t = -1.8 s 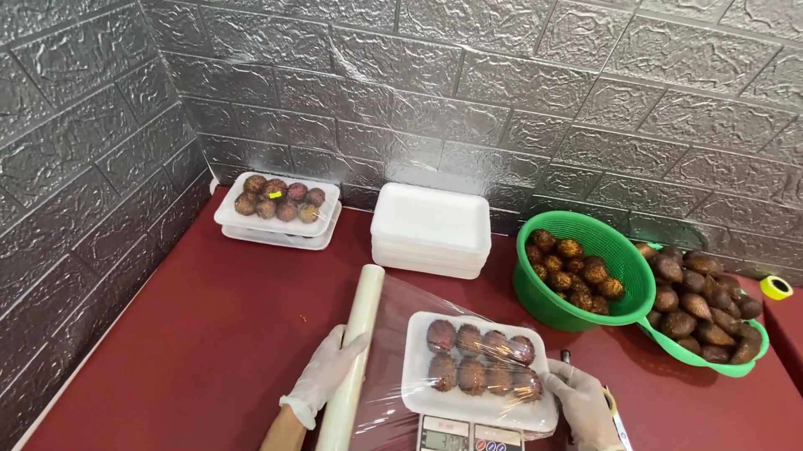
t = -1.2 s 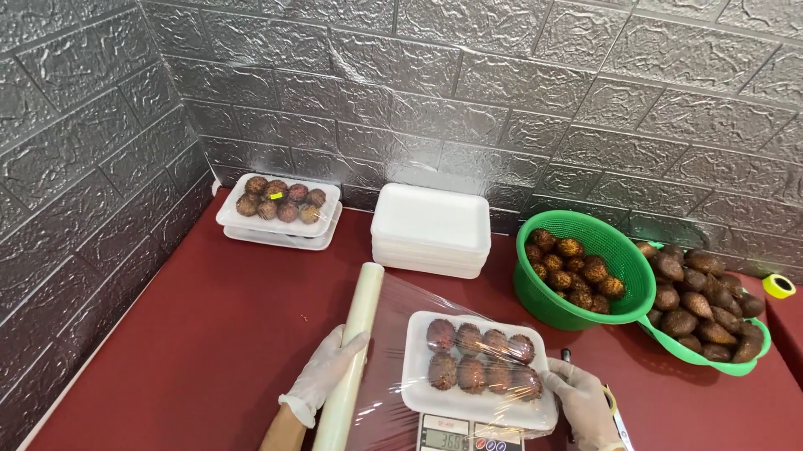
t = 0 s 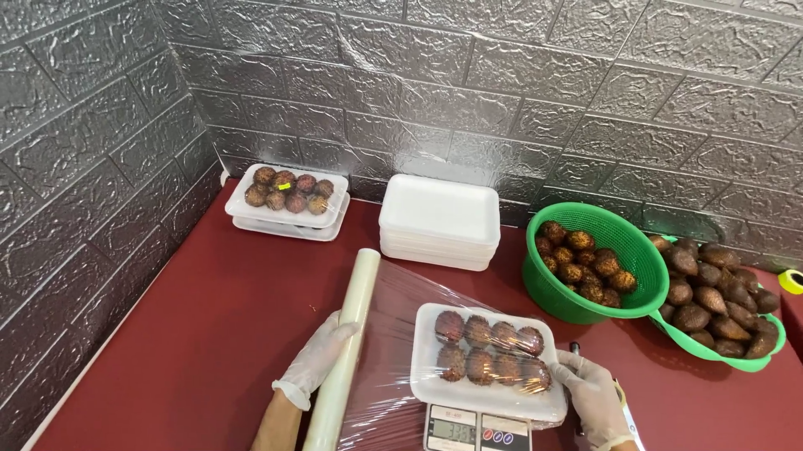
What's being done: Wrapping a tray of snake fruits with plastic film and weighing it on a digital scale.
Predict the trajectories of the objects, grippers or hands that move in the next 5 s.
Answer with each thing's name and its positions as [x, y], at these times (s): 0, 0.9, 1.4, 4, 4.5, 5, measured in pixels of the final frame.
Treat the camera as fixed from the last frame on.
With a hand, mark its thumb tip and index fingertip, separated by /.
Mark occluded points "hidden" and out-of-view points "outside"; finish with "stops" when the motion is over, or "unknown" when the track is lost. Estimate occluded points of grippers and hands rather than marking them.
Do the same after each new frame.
black-handled scissors: [634, 433] [634, 433] [634, 433] hidden hidden outside
left hand: [355, 325]/[360, 316] [363, 322]/[350, 308] [362, 324]/[351, 309] [371, 322]/[353, 310] [370, 321]/[353, 310] [361, 320]/[355, 310]
right hand: [553, 366]/[541, 355] [553, 365]/[544, 354] [570, 361]/[553, 356] unknown

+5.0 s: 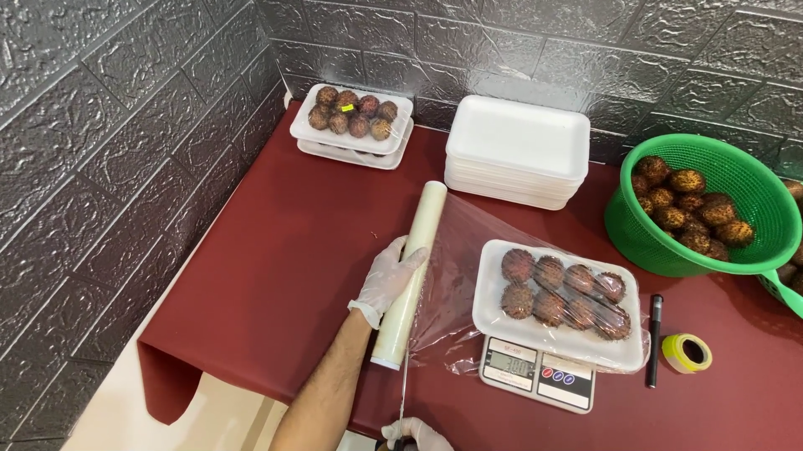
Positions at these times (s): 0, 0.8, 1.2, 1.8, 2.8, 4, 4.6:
black-handled scissors: [401, 415] [403, 400] [404, 397] [407, 384] [410, 365] [415, 347] [418, 337]
right hand: [386, 432]/[391, 441] [393, 412]/[388, 413] [392, 412]/[387, 412] [398, 420]/[389, 399] [404, 401]/[395, 383] [402, 372]/[401, 366] [403, 358]/[403, 359]

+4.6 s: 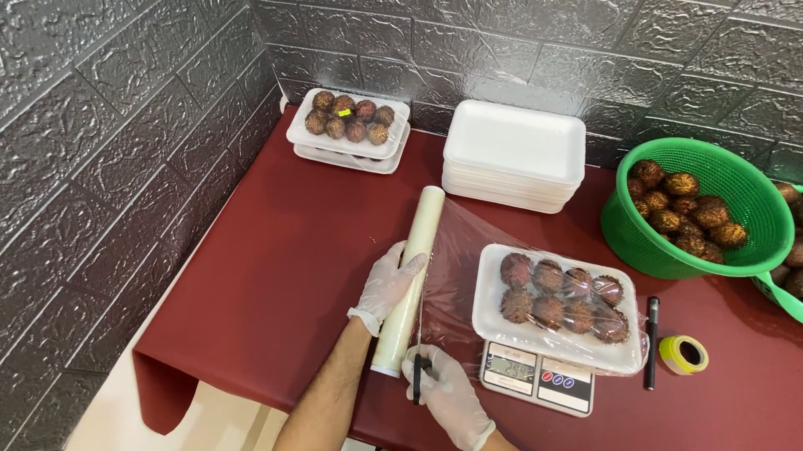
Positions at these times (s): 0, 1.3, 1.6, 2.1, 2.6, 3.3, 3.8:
black-handled scissors: [419, 341] [421, 325] [423, 316] [424, 311] [425, 299] [425, 290] [425, 286]
right hand: [403, 362]/[404, 363] [410, 350]/[407, 341] [411, 338]/[419, 321] [410, 334]/[419, 317] [412, 315]/[418, 305] [413, 308]/[418, 297] [414, 301]/[418, 290]

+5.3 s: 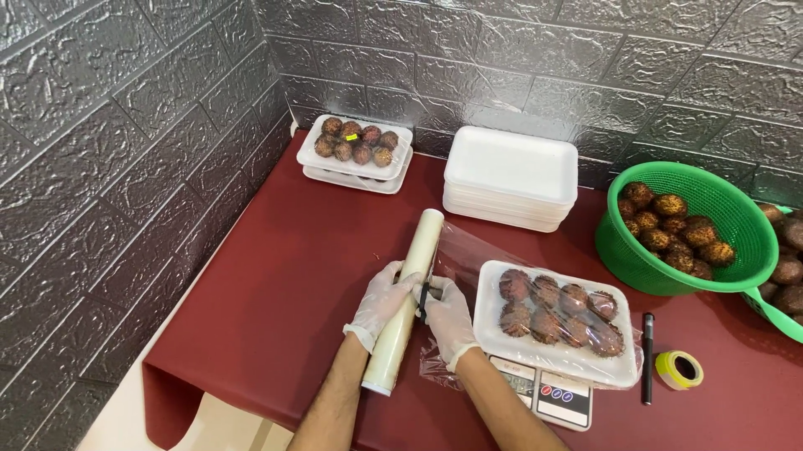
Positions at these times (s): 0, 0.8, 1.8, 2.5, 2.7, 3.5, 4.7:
roll of plastic film: [405, 299] [406, 301] [407, 303] [398, 293] [395, 289] stops
black-handled scissors: [429, 276] [436, 266] [438, 258] [458, 273] [565, 317] outside outside
left hand: [432, 275]/[420, 266] [423, 277]/[415, 266] [424, 276]/[414, 268] [412, 270]/[390, 256] [410, 268]/[382, 251] [419, 268]/[407, 245] [487, 300]/[476, 274]
right hand: [414, 284]/[423, 281] [422, 273]/[430, 271] [425, 266]/[433, 264] [433, 287]/[440, 274] [540, 340]/[541, 293] outside [652, 345]/[650, 324]

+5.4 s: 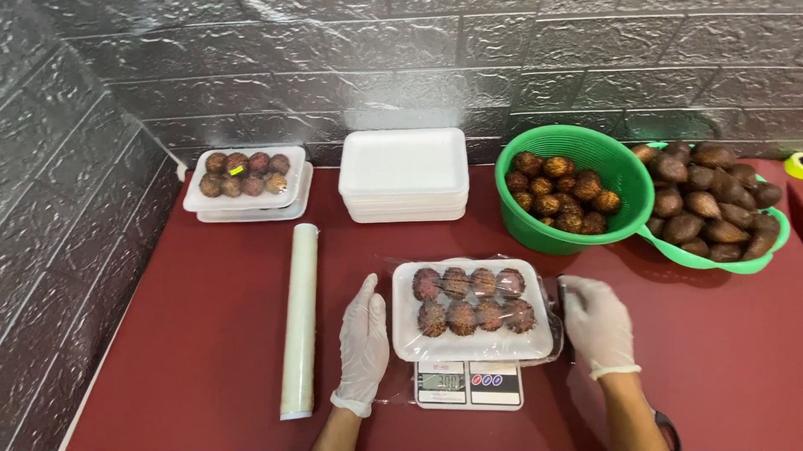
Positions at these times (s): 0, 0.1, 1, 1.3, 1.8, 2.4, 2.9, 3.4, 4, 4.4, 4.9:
left hand: [377, 301]/[373, 277] [362, 293]/[365, 273] [391, 269]/[390, 256] [388, 265]/[390, 254] [387, 255]/[396, 239] [391, 248]/[413, 248] [392, 252]/[405, 268] [402, 267]/[408, 271] [387, 269]/[382, 279] [396, 266]/[396, 274] [391, 264]/[393, 271]
right hand: [575, 294]/[562, 281] [570, 283]/[564, 267] [533, 271]/[528, 257] [525, 265]/[524, 258] [520, 261]/[496, 248] [508, 267]/[480, 261] [524, 273]/[509, 265] [520, 272]/[514, 272] [526, 272]/[529, 284] [533, 272]/[531, 269] [533, 275]/[531, 272]

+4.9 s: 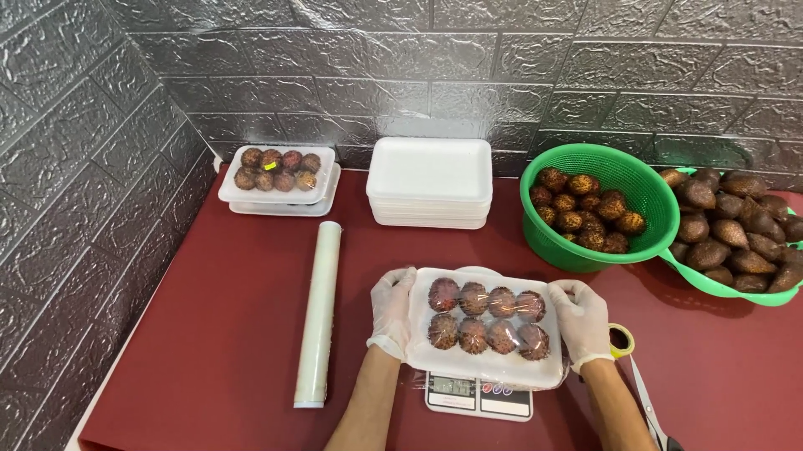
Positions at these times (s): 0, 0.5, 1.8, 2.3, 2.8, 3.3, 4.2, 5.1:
left hand: [411, 267]/[412, 273] [420, 267]/[420, 275] [438, 254]/[437, 253] [454, 237]/[437, 243] [378, 336]/[368, 322] [409, 323]/[381, 298] [413, 362]/[397, 335] [392, 332]/[396, 338]
right hand: [551, 289]/[549, 286] [541, 291]/[540, 294] [556, 318]/[549, 310] [544, 345]/[532, 343] [486, 246]/[476, 241] [469, 241]/[461, 234] [557, 294]/[551, 280] [563, 311]/[558, 300]

